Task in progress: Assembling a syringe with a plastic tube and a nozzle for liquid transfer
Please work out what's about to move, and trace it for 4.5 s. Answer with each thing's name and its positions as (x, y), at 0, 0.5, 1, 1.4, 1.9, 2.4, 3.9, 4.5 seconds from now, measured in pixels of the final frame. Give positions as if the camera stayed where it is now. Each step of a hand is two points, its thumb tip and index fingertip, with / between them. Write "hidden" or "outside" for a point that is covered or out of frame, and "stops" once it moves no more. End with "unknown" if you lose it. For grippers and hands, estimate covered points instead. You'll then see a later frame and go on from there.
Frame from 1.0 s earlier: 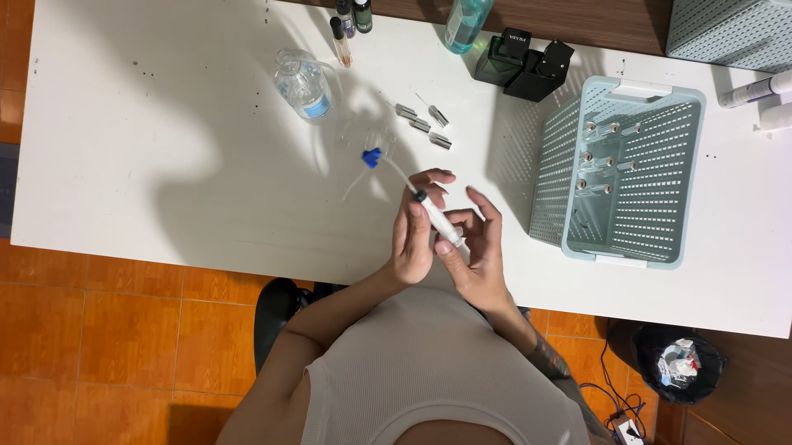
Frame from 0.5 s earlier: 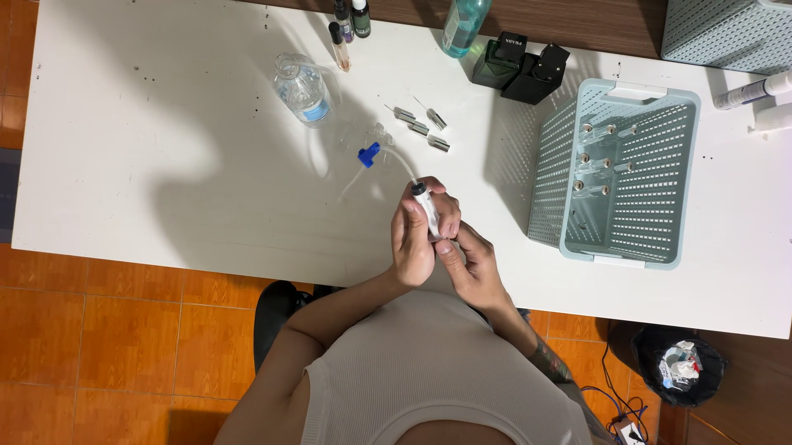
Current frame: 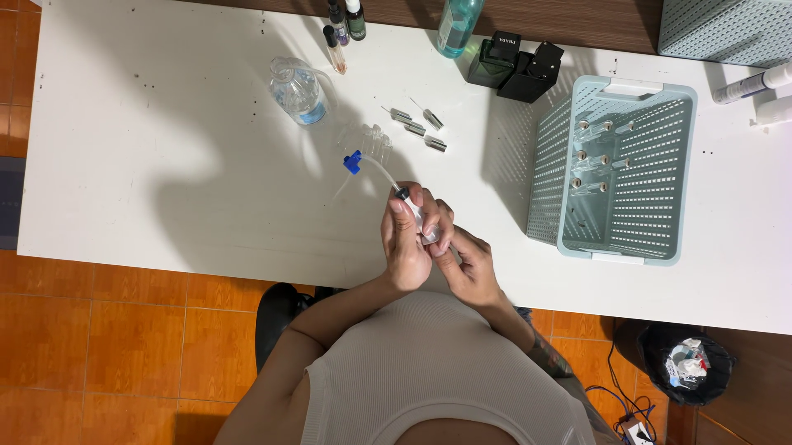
syringe with plastic tube and blue nozzle: (412, 210) (408, 206) (405, 204) (403, 203) (400, 201) (399, 197) (416, 183) (435, 188)
left hand: (391, 204)/(418, 206) (386, 196)/(414, 198) (378, 194)/(408, 194) (378, 192)/(405, 192) (375, 187)/(402, 187) (375, 182)/(403, 182) (380, 165)/(426, 159) (421, 183)/(453, 192)
right hand: (437, 245)/(432, 250) (434, 243)/(434, 255) (434, 245)/(431, 256) (434, 249)/(430, 257) (435, 251)/(431, 257) (436, 252)/(430, 259) (448, 250)/(434, 253) (451, 256)/(447, 263)

